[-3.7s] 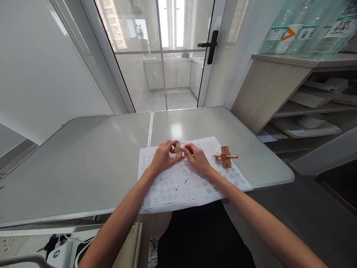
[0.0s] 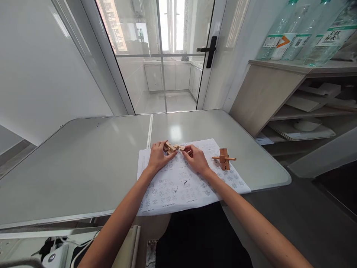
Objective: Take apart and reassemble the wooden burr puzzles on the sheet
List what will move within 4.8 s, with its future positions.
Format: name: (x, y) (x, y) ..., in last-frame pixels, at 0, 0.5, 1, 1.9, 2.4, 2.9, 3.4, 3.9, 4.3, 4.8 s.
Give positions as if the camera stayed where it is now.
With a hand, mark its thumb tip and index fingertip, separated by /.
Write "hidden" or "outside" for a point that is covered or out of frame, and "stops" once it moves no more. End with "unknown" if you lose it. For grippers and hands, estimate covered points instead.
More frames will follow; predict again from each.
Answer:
light wooden notched puzzle piece: (167, 147) hidden hidden hidden (159, 151) stops
light wooden notched puzzle piece: (171, 148) (170, 151) hidden hidden (163, 150) stops
light wooden slotted puzzle piece: (179, 149) (173, 151) (167, 150) stops
brown notched wooden slat: (224, 159) (224, 159) (224, 159) (224, 159) (222, 159) (203, 176) (195, 176) (198, 179) (196, 180) (192, 181)
brown notched wooden slat: (230, 159) (230, 159) (230, 159) (227, 158) (226, 158) (209, 172) (203, 168) (205, 170) (201, 169) (202, 168)
brown slotted wooden slat: hidden hidden hidden hidden hidden (198, 171) (190, 169) (192, 170) (188, 171) (185, 173)
left hand: (176, 152)/(170, 141) (178, 157)/(175, 142) (172, 151)/(168, 145) (174, 150)/(176, 139) (190, 169)/(195, 151) (209, 195)/(207, 158) (199, 192)/(195, 159) (201, 196)/(198, 161) (199, 196)/(195, 160) (193, 193)/(190, 161)
right hand: (183, 151)/(184, 151) (184, 156)/(177, 154) (186, 156)/(180, 156) (228, 163)/(221, 154) (228, 160)/(228, 163) (212, 174)/(210, 175) (208, 173)/(205, 170) (210, 172)/(207, 172) (203, 184)/(199, 171) (208, 175)/(204, 167)

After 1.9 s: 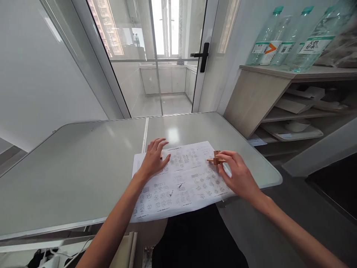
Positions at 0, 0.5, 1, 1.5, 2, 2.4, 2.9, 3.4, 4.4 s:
brown notched wooden slat: (218, 160) (216, 162) (197, 179) (190, 179) (193, 183) (190, 184) (187, 185) (182, 184) (191, 193)
brown notched wooden slat: (222, 161) (220, 161) (203, 175) (197, 172) (198, 174) (195, 173) (195, 172) (195, 174) hidden
brown slotted wooden slat: hidden hidden (191, 175) (183, 174) (185, 174) (181, 175) (179, 178) (180, 178) (192, 177)
left hand: (169, 154)/(171, 143) (185, 173)/(190, 155) (203, 199)/(200, 162) (193, 196)/(189, 163) (195, 200)/(191, 165) (193, 200)/(189, 164) (188, 197)/(184, 166) (185, 199)/(183, 168) (197, 214)/(196, 177)
right hand: (221, 166)/(215, 157) (222, 163)/(223, 165) (206, 177)/(204, 179) (201, 177)/(198, 174) (203, 176)/(200, 176) (197, 188)/(192, 175) (201, 179)/(198, 171) (205, 178)/(205, 177) (198, 176)/(198, 178)

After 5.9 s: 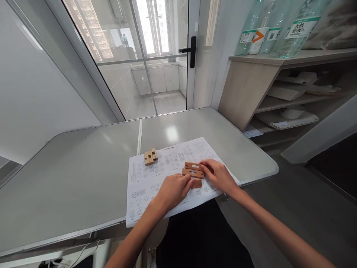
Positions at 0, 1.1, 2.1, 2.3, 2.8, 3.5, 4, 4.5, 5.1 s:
brown notched wooden slat: (195, 183) (178, 180) (140, 183) stops
brown notched wooden slat: (193, 173) (178, 173) (140, 176) stops
brown slotted wooden slat: (193, 166) (177, 168) (139, 170) stops
left hand: (193, 180)/(188, 189) (181, 174)/(177, 166) (124, 175)/(122, 172) (125, 177)/(126, 172) stops

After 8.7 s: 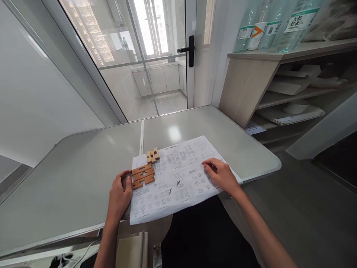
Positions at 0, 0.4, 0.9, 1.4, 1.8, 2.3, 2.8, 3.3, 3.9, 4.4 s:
light wooden notched puzzle piece: (149, 157) (149, 157) (149, 157) (149, 157) hidden hidden hidden (184, 169) (187, 172) (185, 173)
light wooden notched puzzle piece: (153, 156) (153, 156) (153, 156) (153, 156) (153, 156) (156, 153) (183, 161) (190, 170) (192, 172) (193, 174)
light wooden slotted puzzle piece: (157, 153) (157, 153) (157, 153) (157, 153) (157, 153) (160, 151) (187, 162) (195, 171) (198, 172) (199, 171)
left hand: (130, 177)/(130, 171) (130, 177)/(130, 171) (134, 176)/(133, 169) (158, 164)/(155, 155) (160, 160)/(156, 154) (164, 158)/(161, 154) (187, 168)/(187, 166) (192, 182)/(190, 165) (189, 183)/(187, 169) (188, 181)/(183, 168)
right hand: (206, 165)/(202, 167) (206, 165)/(202, 166) (207, 164)/(202, 166) (206, 164)/(202, 166) (207, 164)/(202, 166) (208, 164)/(203, 167) (207, 165)/(202, 167) (203, 168)/(200, 163) (197, 181)/(196, 165) (199, 179)/(198, 165)

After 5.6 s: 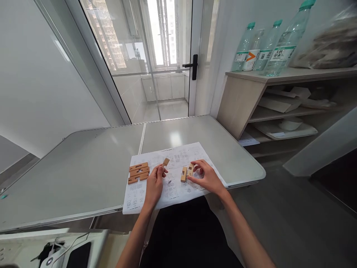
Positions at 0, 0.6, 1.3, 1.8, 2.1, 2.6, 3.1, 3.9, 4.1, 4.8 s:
light wooden notched puzzle piece: (165, 164) (171, 143) (171, 161) (171, 164) (171, 164) (171, 164) (171, 164) (171, 164) (171, 164) hidden
light wooden notched puzzle piece: (184, 174) (184, 174) (184, 174) (184, 173) (181, 167) (180, 166) (180, 165) (173, 172) (173, 173) (177, 173)
light wooden slotted puzzle piece: (190, 170) (188, 145) (194, 157) (194, 157) (194, 157) (184, 158) (184, 160) (176, 172) (175, 173) (172, 171)
left hand: (163, 166)/(167, 169) (174, 150)/(176, 145) (169, 167)/(170, 161) (187, 173)/(180, 172) (183, 168)/(181, 172) (179, 166)/(182, 167) (179, 165)/(185, 172) (171, 168)/(170, 176) (172, 168)/(173, 177) (169, 165)/(176, 168)
right hand: (189, 177)/(190, 164) (183, 151)/(190, 140) (190, 160)/(195, 153) (190, 160)/(195, 154) (190, 160)/(196, 153) (186, 161)/(186, 155) (188, 161)/(186, 156) (176, 181)/(174, 162) (175, 182)/(172, 164) (170, 179)/(171, 162)

